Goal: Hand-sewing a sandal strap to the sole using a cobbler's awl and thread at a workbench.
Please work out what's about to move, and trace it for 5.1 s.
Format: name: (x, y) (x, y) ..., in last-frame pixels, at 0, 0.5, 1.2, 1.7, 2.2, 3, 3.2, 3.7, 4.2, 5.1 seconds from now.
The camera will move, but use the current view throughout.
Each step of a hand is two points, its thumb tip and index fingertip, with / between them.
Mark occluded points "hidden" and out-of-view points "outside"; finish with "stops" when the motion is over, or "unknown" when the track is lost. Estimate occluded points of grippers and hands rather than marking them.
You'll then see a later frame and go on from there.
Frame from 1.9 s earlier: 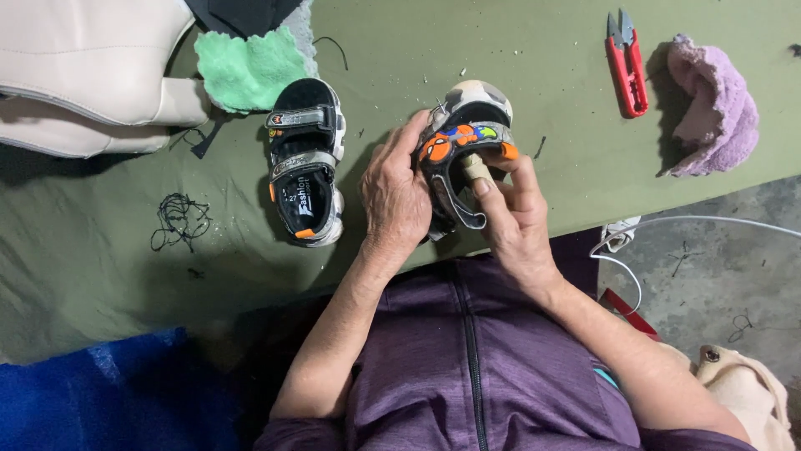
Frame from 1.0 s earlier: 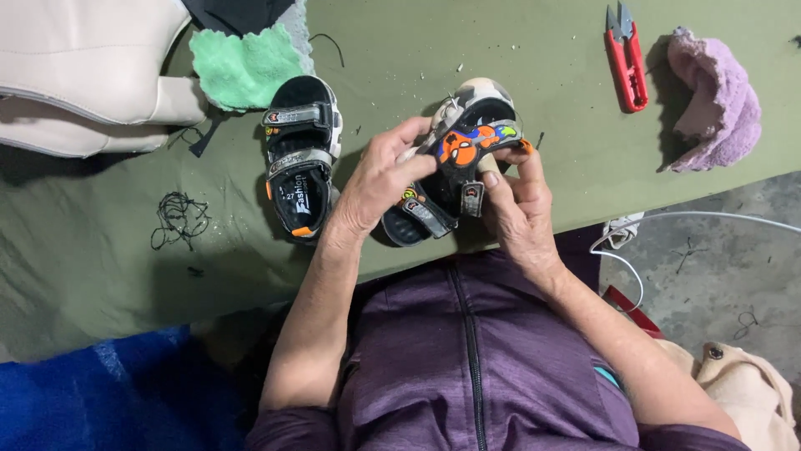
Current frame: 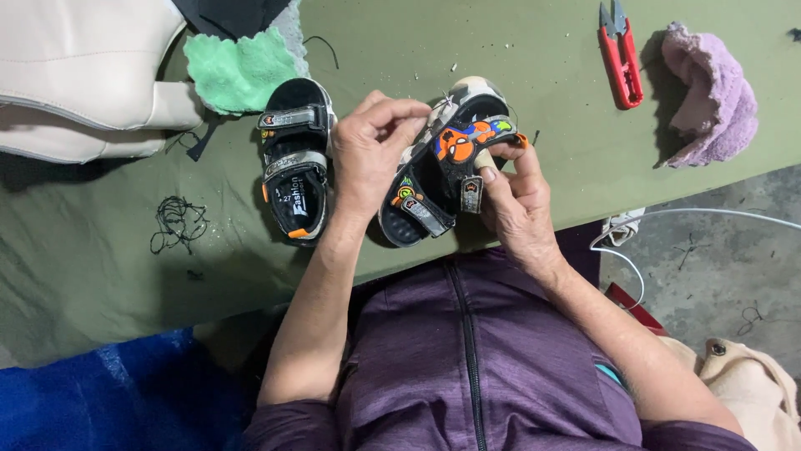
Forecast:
child's sandal with orange Spider-Man strap: (448, 160) (458, 157) (459, 151) (459, 150) (461, 151) (467, 155) (467, 154) (466, 156) (472, 158) (478, 163)
wooden-handled awl: (486, 164) (480, 164) (481, 168) (484, 170) (494, 169) (503, 176) (503, 177) (505, 180) (505, 174) (510, 183)
left hand: (425, 119)/(429, 108) (421, 152)/(431, 111) (419, 141)/(429, 116) (427, 137)/(432, 117) (438, 137)/(435, 123) (446, 135)/(441, 124) (445, 136)/(441, 122) (451, 136)/(444, 125) (448, 134)/(442, 131) (462, 140)/(449, 145)
right hand: (485, 170)/(486, 150) (477, 178)/(482, 155) (476, 184)/(485, 160) (490, 176)/(481, 165) (496, 184)/(498, 168) (510, 183)/(501, 172) (509, 182)/(505, 176) (514, 189)/(508, 175) (515, 205)/(508, 175) (518, 214)/(513, 182)

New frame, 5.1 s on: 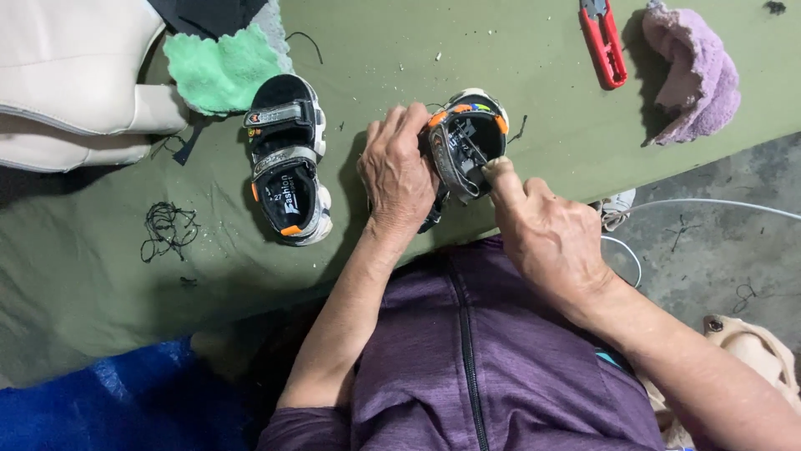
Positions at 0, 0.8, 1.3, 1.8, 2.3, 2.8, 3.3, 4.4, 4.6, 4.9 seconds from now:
child's sandal with orange Spider-Man strap: (462, 149) (462, 151) (451, 153) (458, 150) (447, 149) (444, 140) (433, 156) (436, 149) stops
wooden-handled awl: (494, 168) (498, 180) (501, 171) (516, 191) (489, 194) (482, 175) (478, 173) stops
black sewing thread: hidden hidden hidden (423, 135) (410, 125) hidden hidden hidden hidden hidden
left hand: (445, 127)/(431, 133) (449, 138)/(430, 131) (440, 119)/(421, 132) (412, 144)/(427, 154) (401, 140)/(409, 147) (418, 119)/(403, 131) (414, 117)/(395, 137) (410, 117)/(401, 132) (416, 124)/(398, 138) (417, 124)/(403, 138)
right hand: (504, 198)/(498, 167) (507, 187)/(503, 180) (509, 189)/(507, 168) (516, 206)/(515, 180) (487, 196)/(470, 207) (479, 185)/(478, 181) (476, 184)/(481, 180) (473, 172)/(465, 176) (475, 168)/(461, 179) (469, 176)/(472, 166)

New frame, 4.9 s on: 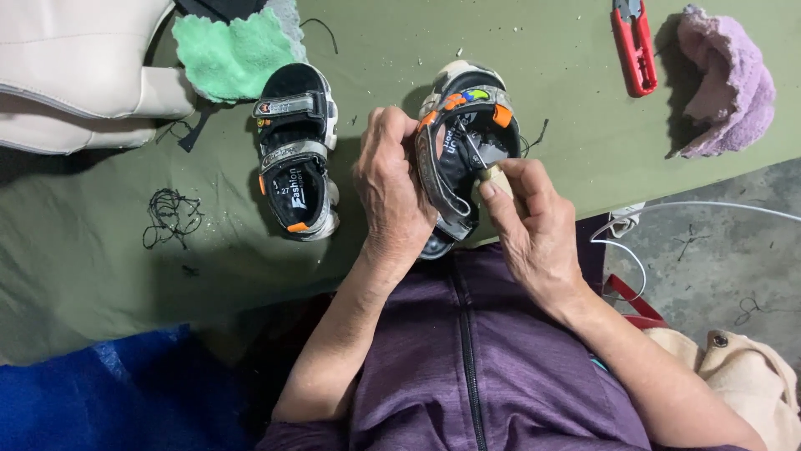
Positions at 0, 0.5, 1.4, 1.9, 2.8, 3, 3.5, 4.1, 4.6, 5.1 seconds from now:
right hand: (487, 185)/(490, 174) (495, 181)/(484, 175) (490, 185)/(502, 160) (502, 191)/(488, 182) (483, 176)/(496, 149) (485, 177)/(499, 151) (488, 187)/(499, 156) (506, 178)/(490, 174) (497, 178)/(500, 152) (500, 189)/(498, 168)

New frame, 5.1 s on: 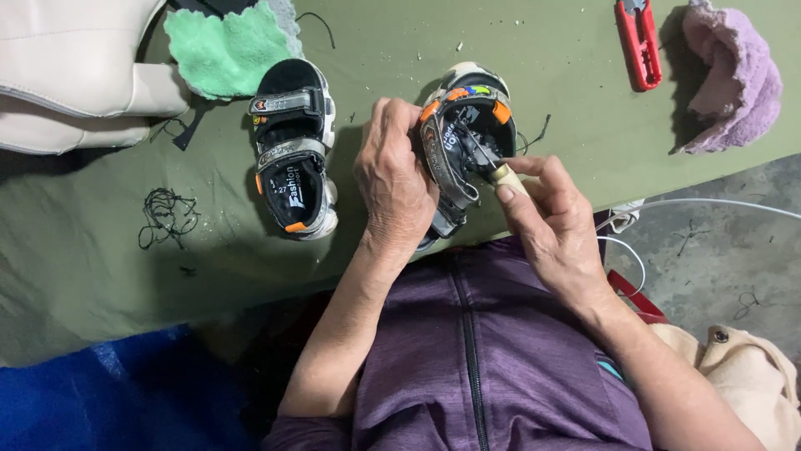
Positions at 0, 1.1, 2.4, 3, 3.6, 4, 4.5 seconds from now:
wooden-handled awl: (507, 179) (510, 167) (503, 176) (507, 171) (500, 160) (496, 167) (495, 172)
left hand: (438, 127)/(425, 133) (445, 126)/(430, 135) (440, 118)/(421, 118) (437, 123)/(419, 118) (448, 127)/(427, 113) (449, 124)/(427, 116) (449, 128)/(430, 119)
right hand: (502, 187)/(500, 166) (496, 176)/(511, 145) (500, 186)/(505, 159) (503, 184)/(508, 155) (503, 169)/(504, 144) (499, 178)/(500, 154) (499, 182)/(504, 157)

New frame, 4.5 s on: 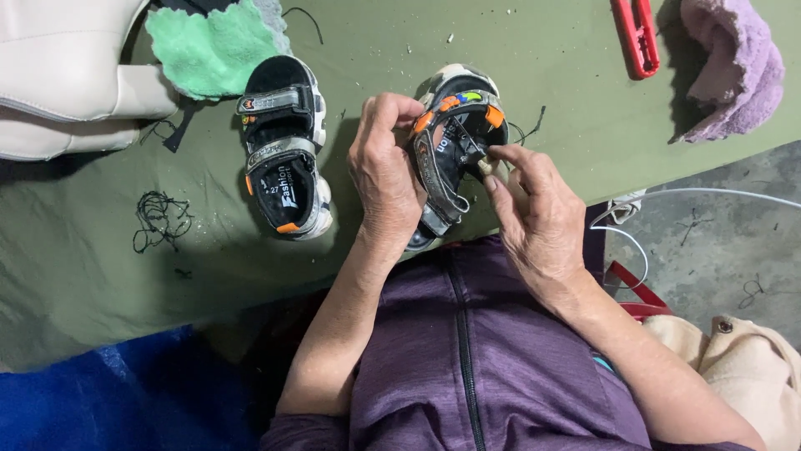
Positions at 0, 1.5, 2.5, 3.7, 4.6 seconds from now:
wooden-handled awl: (487, 167) (478, 161) (490, 175) (480, 170) (543, 185)
left hand: (439, 123)/(419, 114) (432, 120)/(414, 117) (432, 116)/(413, 113) (432, 122)/(413, 116) (416, 112)/(404, 117)
right hand: (491, 177)/(496, 151) (481, 174)/(485, 143) (496, 183)/(491, 153) (482, 179)/(478, 152) (532, 183)/(533, 150)

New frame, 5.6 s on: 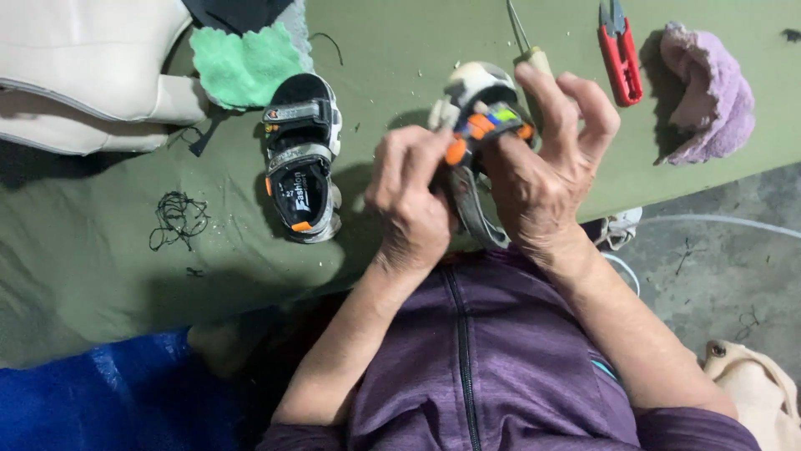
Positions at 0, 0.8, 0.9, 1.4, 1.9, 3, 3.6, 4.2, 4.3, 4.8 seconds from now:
child's sandal with orange Spider-Man strap: (473, 144) (473, 144) (472, 145) (455, 165) (440, 170) (461, 151) (442, 178) (451, 180) stops
left hand: (448, 143)/(446, 124) (446, 139)/(434, 116) (443, 137)/(437, 117) (441, 138)/(439, 121) (431, 131)/(424, 144) (443, 153)/(422, 138) (444, 157)/(441, 129) (459, 160)/(444, 137) stops
right hand: (487, 111)/(496, 137) (493, 133)/(491, 141) (494, 135)/(492, 139) (473, 119)/(479, 128) (488, 131)/(491, 133) (478, 139)/(482, 141) (468, 146)/(469, 142) (469, 174)/(468, 171) stops

